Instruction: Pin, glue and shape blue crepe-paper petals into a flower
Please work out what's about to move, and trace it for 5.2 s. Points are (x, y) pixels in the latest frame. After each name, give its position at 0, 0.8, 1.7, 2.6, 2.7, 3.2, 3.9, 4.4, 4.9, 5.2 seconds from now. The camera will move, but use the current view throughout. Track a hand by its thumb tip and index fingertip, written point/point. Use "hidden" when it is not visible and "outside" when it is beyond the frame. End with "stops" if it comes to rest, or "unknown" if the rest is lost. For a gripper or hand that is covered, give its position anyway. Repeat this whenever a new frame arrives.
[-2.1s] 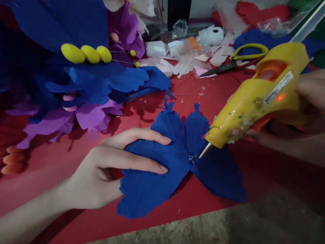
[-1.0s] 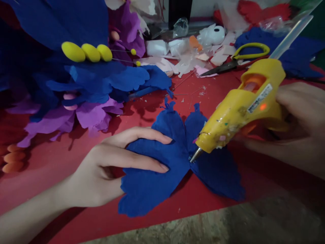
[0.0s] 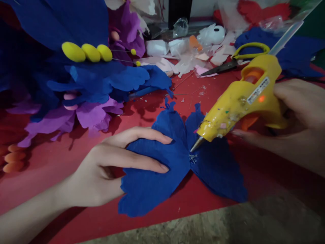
yellow hot glue gun: (245, 99) (251, 97) (251, 98) (242, 105) (246, 101) (249, 99) (246, 98) (248, 96) (285, 59) (267, 65)
blue crepe-paper butterfly-shaped petals: (190, 158) (189, 158) (190, 158) (190, 160) (191, 158) (192, 158) (192, 158) (193, 157) (192, 156) (195, 152)
left hand: (146, 186)/(168, 177) (145, 186)/(167, 176) (147, 186)/(169, 176) (148, 184)/(167, 174) (148, 184)/(167, 175) (152, 182)/(171, 175) (154, 178)/(172, 178) (151, 182)/(169, 177) (149, 178)/(167, 178) (154, 175)/(170, 162)
right hand: (231, 133)/(252, 110) (236, 127)/(254, 107) (239, 129)/(255, 108) (239, 129)/(250, 105) (240, 130)/(251, 104) (239, 131)/(254, 99) (238, 129)/(253, 100) (238, 126)/(256, 101) (262, 94)/(295, 63) (251, 86)/(269, 80)

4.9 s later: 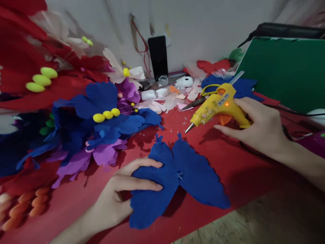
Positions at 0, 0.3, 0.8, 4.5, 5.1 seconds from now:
yellow hot glue gun: (219, 106) (219, 103) (216, 112) (184, 143) (184, 143)
blue crepe-paper butterfly-shaped petals: (178, 175) (177, 171) (156, 169) (157, 177) (157, 187)
left hand: (151, 196)/(162, 193) (153, 192)/(162, 180) (133, 163)/(131, 183) (154, 193)/(157, 203) (161, 198)/(156, 229)
right hand: (215, 125)/(227, 106) (213, 117)/(226, 111) (211, 118)/(223, 112) unknown

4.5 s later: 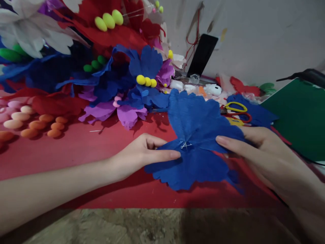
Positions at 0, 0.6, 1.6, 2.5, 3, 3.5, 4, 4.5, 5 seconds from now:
blue crepe-paper butterfly-shaped petals: (188, 144) (180, 154) (178, 157) (178, 158) (190, 139) (185, 151) (169, 166) (170, 162) (170, 155)
left hand: (181, 156)/(181, 163) (182, 163)/(175, 182) (182, 169)/(172, 184) (181, 168)/(156, 184) (182, 164)/(180, 148) (166, 123)/(184, 173) (187, 154)/(198, 151) (187, 149)/(197, 146) (169, 134)/(187, 149)

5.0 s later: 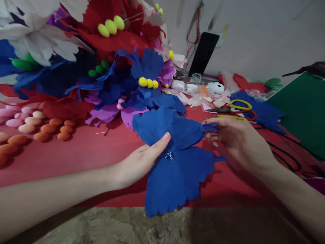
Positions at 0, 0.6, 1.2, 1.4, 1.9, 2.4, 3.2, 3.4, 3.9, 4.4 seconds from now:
blue crepe-paper butterfly-shaped petals: (173, 155) (184, 160) (185, 158) (191, 138) (194, 148) (195, 144) stops
left hand: (172, 134)/(190, 148) (185, 155)/(184, 178) (183, 156)/(176, 176) (180, 155)/(179, 165) (180, 160)/(179, 167) (176, 150)/(174, 160) (176, 151)/(171, 163) (175, 150)/(172, 162) (176, 151)/(177, 161) (175, 149)/(173, 161)
right hand: (218, 125)/(205, 133) (195, 155)/(190, 150) (199, 156)/(196, 153) (208, 139)/(202, 136) (202, 155)/(195, 140) (200, 150)/(198, 137) (198, 148)/(198, 136) (199, 149)/(198, 136) (198, 141)/(196, 134) (198, 144)/(196, 135)

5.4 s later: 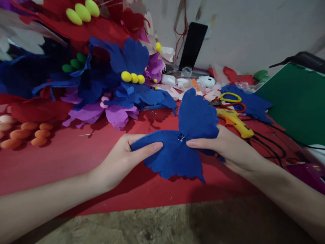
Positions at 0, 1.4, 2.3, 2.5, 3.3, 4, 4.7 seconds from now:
blue crepe-paper butterfly-shaped petals: (182, 139) (180, 136) (172, 167) (172, 167) (171, 173) (173, 166) (168, 167)
left hand: (162, 148)/(157, 162) (161, 146)/(157, 159) (173, 158)/(169, 164) (173, 158)/(169, 164) (172, 166)/(178, 177) (173, 161)/(170, 179) (173, 157)/(179, 146)
right hand: (187, 148)/(185, 133) (188, 139)/(185, 132) (173, 170)/(174, 159) (175, 170)/(173, 159) (174, 177)/(176, 165) (178, 164)/(173, 156) (174, 164)/(172, 156)

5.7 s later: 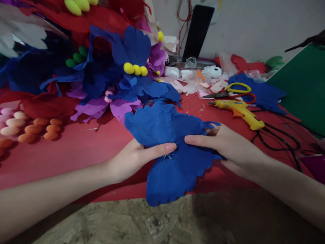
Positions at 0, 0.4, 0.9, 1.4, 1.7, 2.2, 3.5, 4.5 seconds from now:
blue crepe-paper butterfly-shaped petals: (171, 155) (168, 156) (170, 155) (167, 155) (170, 157) (170, 159) (177, 149) (179, 153)
left hand: (180, 146)/(186, 139) (178, 146)/(184, 137) (179, 143)/(186, 142) (177, 142)/(184, 137) (180, 147)/(187, 132) (179, 149)/(184, 124) (174, 141)/(182, 129) (175, 147)/(177, 154)
right hand: (182, 149)/(177, 141) (180, 149)/(176, 142) (182, 150)/(178, 139) (180, 152)/(175, 140) (183, 152)/(177, 139) (179, 152)/(175, 145) (182, 138)/(178, 135) (181, 155)/(176, 146)

